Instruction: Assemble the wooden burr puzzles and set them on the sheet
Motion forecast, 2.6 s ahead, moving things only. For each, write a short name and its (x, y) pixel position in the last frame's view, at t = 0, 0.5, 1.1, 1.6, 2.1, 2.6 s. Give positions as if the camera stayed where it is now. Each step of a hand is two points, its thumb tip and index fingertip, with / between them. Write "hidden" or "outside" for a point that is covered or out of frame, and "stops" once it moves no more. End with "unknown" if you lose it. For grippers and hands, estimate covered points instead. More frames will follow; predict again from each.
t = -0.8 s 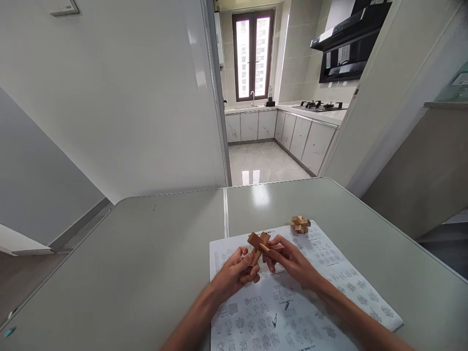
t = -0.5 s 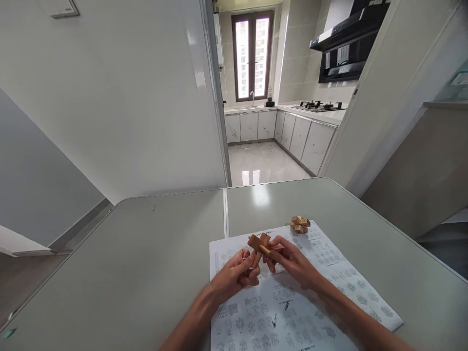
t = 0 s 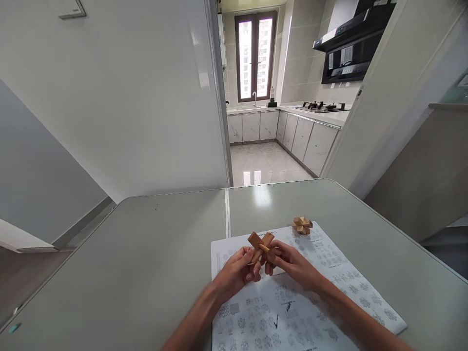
cross-shaped wooden burr puzzle: (262, 247) (277, 226) (282, 224) stops
right hand: (270, 254)/(264, 256) (279, 234)/(275, 235) (283, 229)/(281, 228) (285, 228)/(283, 228) (279, 231)/(277, 234) (276, 235)/(273, 240)

